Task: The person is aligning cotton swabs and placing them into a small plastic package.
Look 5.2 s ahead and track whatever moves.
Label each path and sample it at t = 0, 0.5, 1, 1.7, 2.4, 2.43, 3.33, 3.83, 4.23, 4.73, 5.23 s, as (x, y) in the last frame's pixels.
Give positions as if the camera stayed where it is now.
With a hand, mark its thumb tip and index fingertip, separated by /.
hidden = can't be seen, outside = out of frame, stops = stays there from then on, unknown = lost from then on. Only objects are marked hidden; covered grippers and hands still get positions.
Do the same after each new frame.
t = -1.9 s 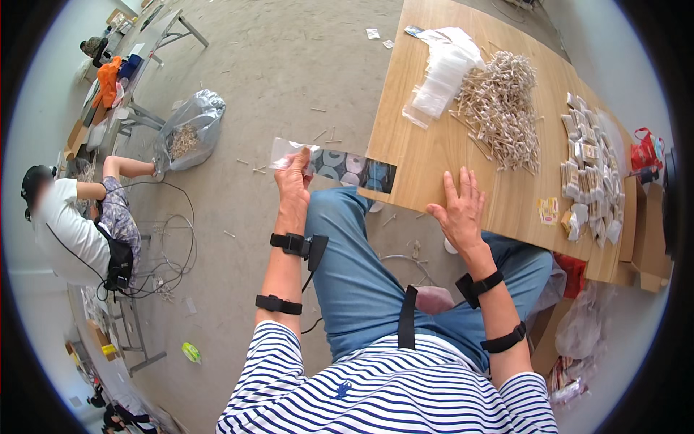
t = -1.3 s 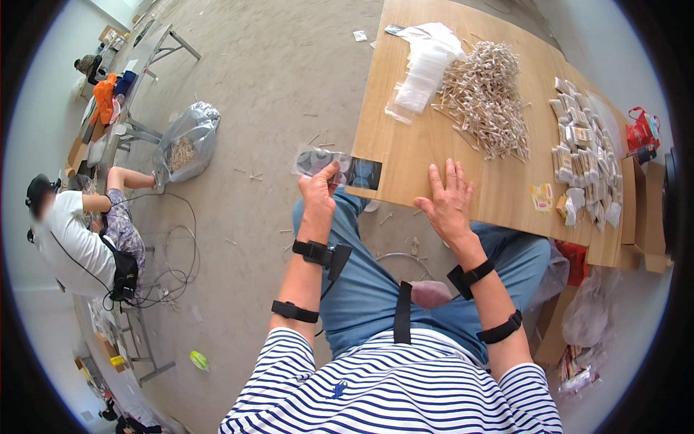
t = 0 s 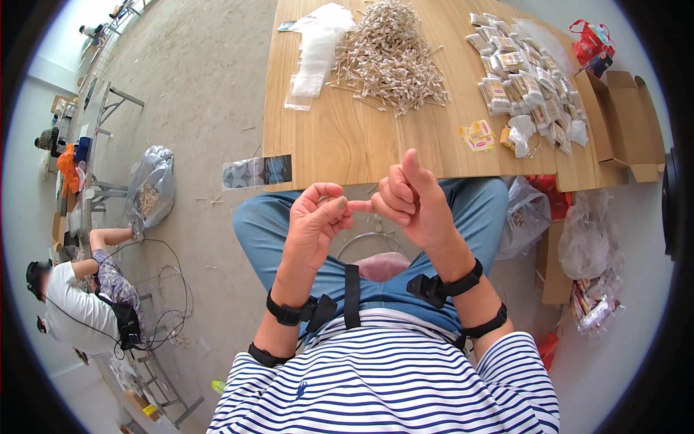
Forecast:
left hand: (340, 198)/(337, 189) (345, 217)/(341, 205) (351, 209)/(345, 202) (355, 177)/(344, 152) (377, 166)/(361, 135) (376, 166)/(360, 135) (376, 165)/(360, 136) (376, 163)/(360, 131) (381, 169)/(361, 133) stops
right hand: (416, 149)/(415, 199) (395, 184)/(409, 218) (412, 155)/(412, 204) (380, 120)/(385, 111) (355, 106)/(361, 99) (355, 109)/(362, 102) (367, 98)/(366, 98) (392, 131)/(391, 130) (370, 139)/(373, 137) (374, 127)/(379, 124) (375, 129)/(378, 129)

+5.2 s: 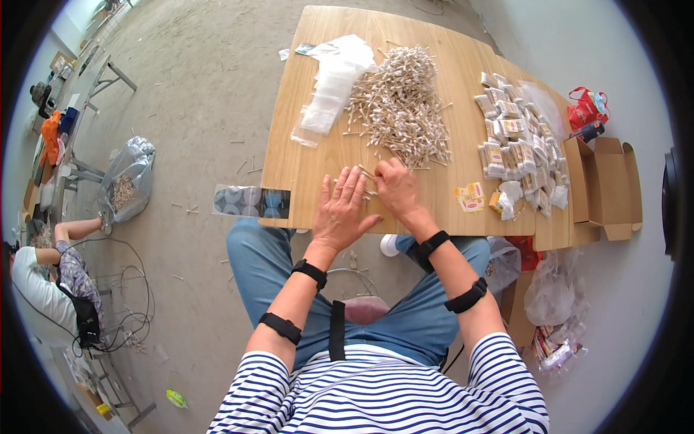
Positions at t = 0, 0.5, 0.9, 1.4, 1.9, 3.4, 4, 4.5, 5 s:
right hand: (376, 175)/(378, 175) (398, 178)/(397, 177) (377, 186)/(377, 185) (376, 184)/(374, 182) (356, 145)/(360, 139) (379, 170)/(381, 170) (390, 177)/(392, 177) (425, 176)/(427, 173) (410, 183)/(412, 181)

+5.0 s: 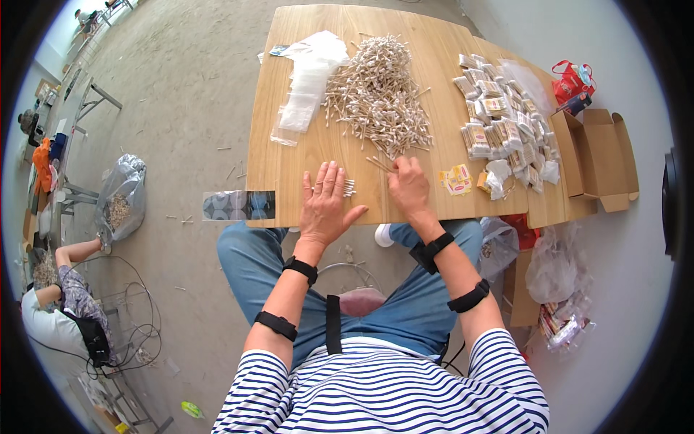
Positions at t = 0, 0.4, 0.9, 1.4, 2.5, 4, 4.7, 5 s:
right hand: (395, 172)/(396, 169) (356, 174)/(356, 173) (380, 140)/(387, 139) (367, 158)/(366, 157) (401, 178)/(401, 177) (366, 152)/(365, 148) (353, 151)/(354, 150) (351, 166)/(353, 166)

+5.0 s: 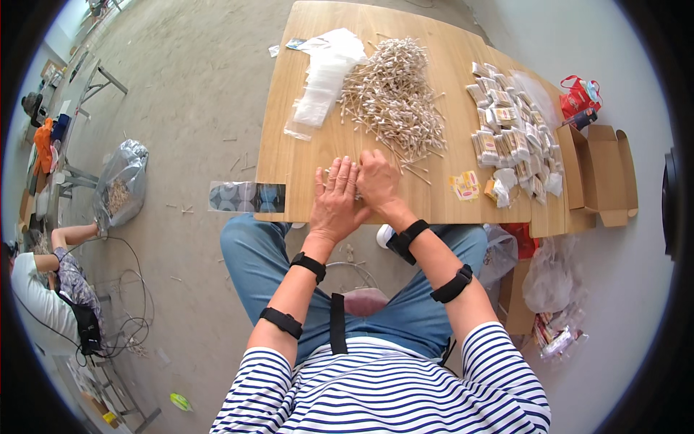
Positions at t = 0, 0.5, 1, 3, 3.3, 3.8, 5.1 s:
small bunch of cotton swabs: (356, 189) (353, 192) (352, 190) (355, 185) (349, 183) (341, 183) hidden
left hand: (372, 208)/(353, 165) (371, 206)/(349, 165) (371, 206)/(346, 165) (361, 200)/(346, 163) (348, 194)/(344, 163) (341, 172)/(337, 150) (335, 213)/(344, 172)
right hand: (361, 165)/(363, 165) (373, 177)/(374, 173) (416, 182)/(426, 176) (358, 211)/(377, 176) (346, 206)/(360, 172) (333, 221)/(348, 171) (333, 207)/(345, 168)

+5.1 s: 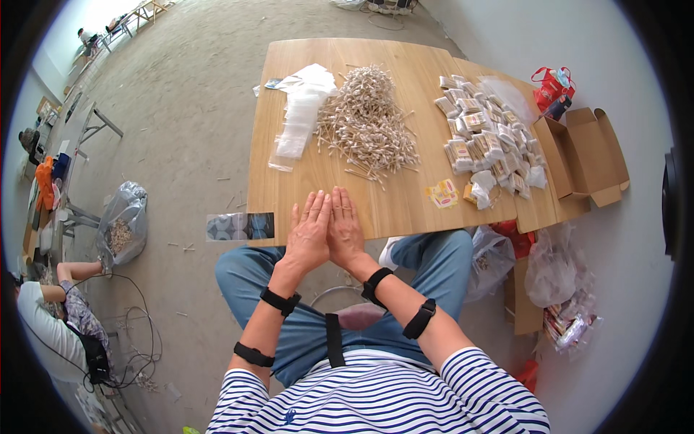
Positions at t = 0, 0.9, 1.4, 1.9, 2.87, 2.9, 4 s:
left hand: (323, 236)/(326, 197) (320, 234)/(319, 198) (321, 230)/(321, 198) (321, 229)/(320, 199) (317, 257)/(310, 227) stops
right hand: (322, 231)/(328, 193) (336, 245)/(354, 202) (332, 231)/(333, 198) stops

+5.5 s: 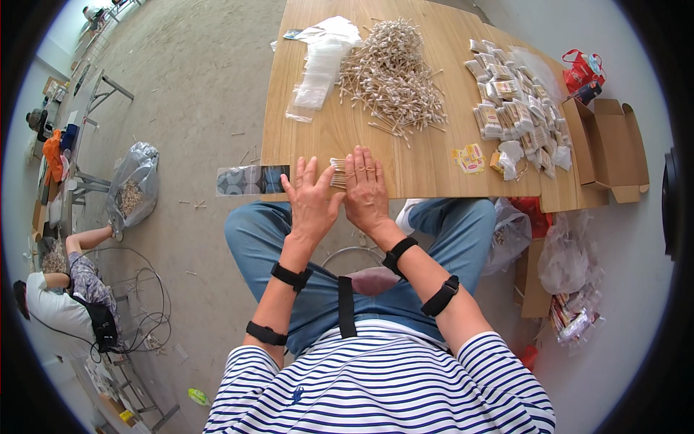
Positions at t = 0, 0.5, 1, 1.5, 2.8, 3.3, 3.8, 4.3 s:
left hand: (340, 198)/(332, 170) (339, 199)/(334, 173) (341, 199)/(334, 174) (331, 209)/(325, 184) (337, 204)/(329, 176) (336, 197)/(328, 172) (334, 190)/(329, 169) (333, 191)/(330, 172)

